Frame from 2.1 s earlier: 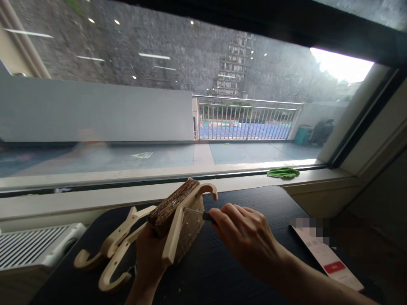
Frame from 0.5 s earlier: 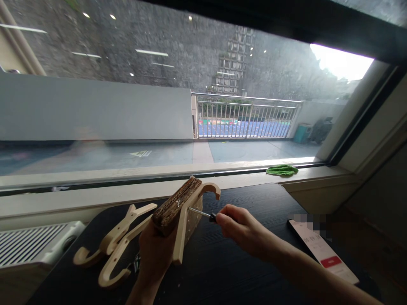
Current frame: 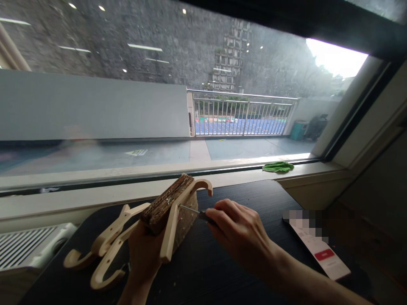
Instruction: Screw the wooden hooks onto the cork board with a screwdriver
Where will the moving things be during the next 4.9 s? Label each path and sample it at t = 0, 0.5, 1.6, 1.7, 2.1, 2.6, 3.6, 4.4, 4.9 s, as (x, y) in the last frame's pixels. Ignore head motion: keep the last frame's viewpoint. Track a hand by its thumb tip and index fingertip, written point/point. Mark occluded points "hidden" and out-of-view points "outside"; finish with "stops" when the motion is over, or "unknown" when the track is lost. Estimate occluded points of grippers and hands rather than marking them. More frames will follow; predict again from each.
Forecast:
brown cork board: (173, 211) (174, 211) (175, 211) (175, 211) (179, 218) (185, 207) (186, 204) (188, 205) (192, 204)
wooden hook: (176, 210) (177, 210) (178, 211) (178, 211) (156, 210) (144, 212) (171, 231) (179, 234) (181, 231)
black-handled screwdriver: (202, 215) (205, 216) (205, 216) (206, 214) (209, 213) (230, 210) (224, 207) (195, 237) (191, 241)
left hand: (177, 222)/(167, 210) (177, 221)/(168, 212) (177, 222)/(168, 210) (177, 222)/(168, 211) (167, 212)/(158, 202) (163, 210)/(160, 203) (166, 211)/(165, 206) (175, 214)/(170, 209) (181, 219)/(175, 207)
right hand: (215, 223)/(208, 216) (211, 224)/(210, 217) (211, 223)/(209, 217) (211, 219)/(211, 218) (211, 218)/(208, 217) (223, 210)/(226, 218) (230, 214)/(223, 212) (199, 246)/(194, 238) (201, 250)/(192, 243)

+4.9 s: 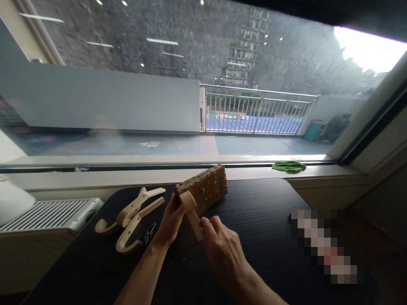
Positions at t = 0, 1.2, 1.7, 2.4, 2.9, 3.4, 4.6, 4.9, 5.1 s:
wooden hook: (192, 213) (199, 211) stops
black-handled screwdriver: (201, 223) (210, 220) (212, 220) (214, 218) (211, 221) (213, 220) (212, 220) (213, 221) (213, 223)
left hand: (193, 203)/(188, 192) (203, 211)/(195, 200) (204, 212)/(196, 200) (204, 214)/(197, 200) (203, 214)/(197, 201) (203, 214)/(197, 200) (197, 205)/(196, 196) stops
right hand: (209, 232)/(202, 225) (216, 230)/(215, 224) (214, 226)/(217, 221) (215, 222)/(218, 214) (217, 228)/(217, 226) (216, 226)/(218, 219) (216, 223)/(217, 223) (217, 227)/(218, 218) (221, 232)/(215, 222)

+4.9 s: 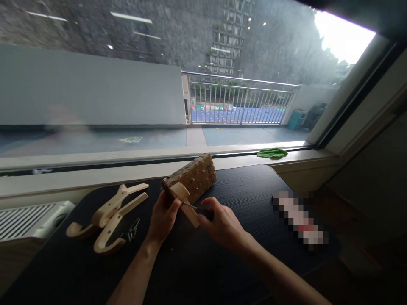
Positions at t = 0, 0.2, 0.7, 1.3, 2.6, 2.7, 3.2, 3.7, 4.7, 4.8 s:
right hand: (203, 215)/(204, 207) (207, 220)/(200, 211) (203, 213)/(202, 218) (203, 218)/(202, 219) (199, 215)/(202, 217) (198, 219)/(200, 210) (200, 211)/(201, 217) (203, 216)/(199, 208) (206, 221)/(196, 210) (206, 221)/(196, 214)

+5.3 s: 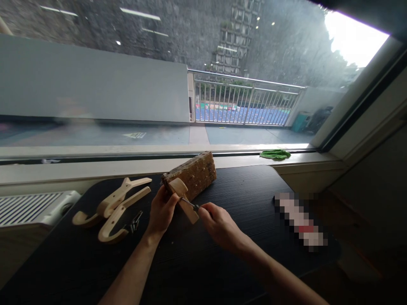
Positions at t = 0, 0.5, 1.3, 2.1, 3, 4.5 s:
brown cork board: (191, 178) (192, 178) (202, 192) (200, 246) (197, 236) (198, 235)
wooden hook: (184, 201) (184, 201) (183, 217) (179, 290) (180, 267) (180, 269)
black-handled screwdriver: (196, 208) (195, 207) (197, 228) outside outside (211, 297)
left hand: (180, 193)/(179, 184) (180, 193)/(179, 185) (184, 202)/(186, 194) (171, 292)/(177, 270) (185, 277)/(181, 250) (183, 279)/(178, 245)
right hand: (202, 212)/(200, 213) (202, 217)/(198, 209) (203, 237)/(201, 237) outside outside outside/(213, 290)

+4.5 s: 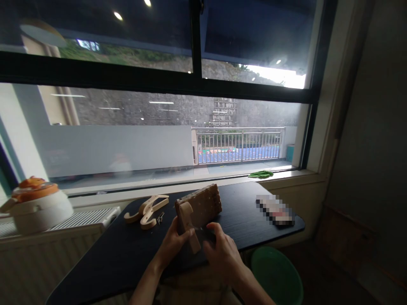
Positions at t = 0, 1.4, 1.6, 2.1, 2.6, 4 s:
right hand: (209, 242)/(208, 229) (211, 238)/(208, 231) (214, 234)/(212, 236) (216, 241)/(210, 228) (218, 223)/(217, 237) (212, 245)/(203, 232)

